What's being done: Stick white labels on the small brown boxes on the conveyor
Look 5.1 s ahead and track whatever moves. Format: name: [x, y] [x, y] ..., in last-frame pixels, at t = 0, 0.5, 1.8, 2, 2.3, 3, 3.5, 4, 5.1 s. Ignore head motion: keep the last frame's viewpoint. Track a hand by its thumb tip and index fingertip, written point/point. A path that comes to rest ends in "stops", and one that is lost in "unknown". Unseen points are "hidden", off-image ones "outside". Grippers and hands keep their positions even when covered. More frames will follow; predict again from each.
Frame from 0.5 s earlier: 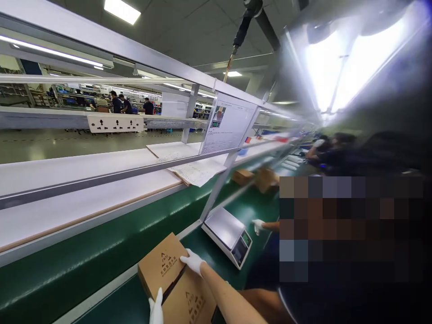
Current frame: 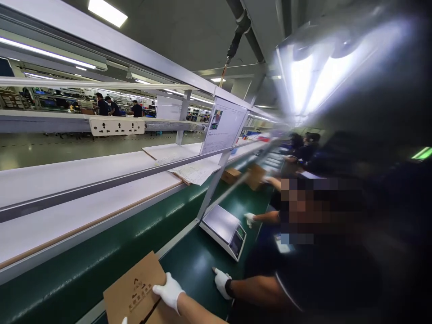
small brown box: [135, 290] outside outside stops
small brown box: [164, 315] outside outside stops
right hand: [155, 292]/[160, 283] outside unknown

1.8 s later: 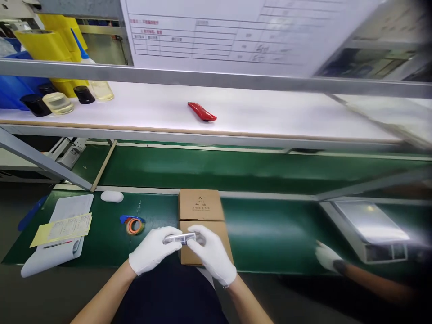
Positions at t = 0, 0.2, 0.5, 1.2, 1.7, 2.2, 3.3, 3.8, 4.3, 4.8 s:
strip of white labels: [180, 238] [186, 245] [189, 254] [192, 249] [195, 248] [189, 251] [172, 244] [172, 240] [166, 240] [155, 237]
small white label: hidden hidden hidden hidden hidden [194, 229] [194, 198] stops
left hand: [182, 245]/[186, 241] [188, 250]/[190, 241] [191, 252]/[193, 249] [188, 247]/[187, 245] [187, 243]/[188, 244] [186, 244]/[189, 243] [168, 229]/[167, 237] [169, 225]/[167, 234] [163, 230]/[161, 234] [151, 237]/[152, 235]
right hand: [189, 240]/[186, 231] [196, 247]/[194, 248] [203, 253]/[201, 256] [204, 249]/[203, 243] [213, 250]/[207, 250] [201, 247]/[197, 231] [199, 197]/[197, 190] [198, 198]/[197, 192] [208, 203]/[216, 196] [207, 237]/[206, 242]

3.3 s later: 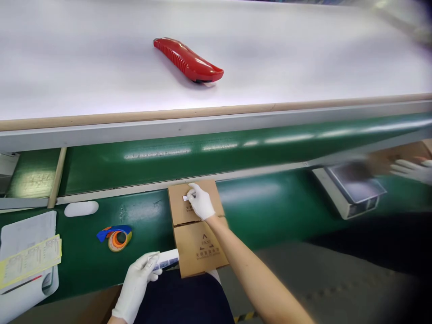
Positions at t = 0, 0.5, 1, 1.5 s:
strip of white labels: [166, 259] [165, 255] [159, 254] [148, 242]
left hand: [157, 254]/[158, 253] [157, 250]/[158, 250] [151, 251]/[152, 249] [142, 246]/[143, 241]
right hand: [191, 196]/[188, 186] [191, 196]/[187, 187] [203, 200]/[211, 189] [206, 245]/[206, 252]

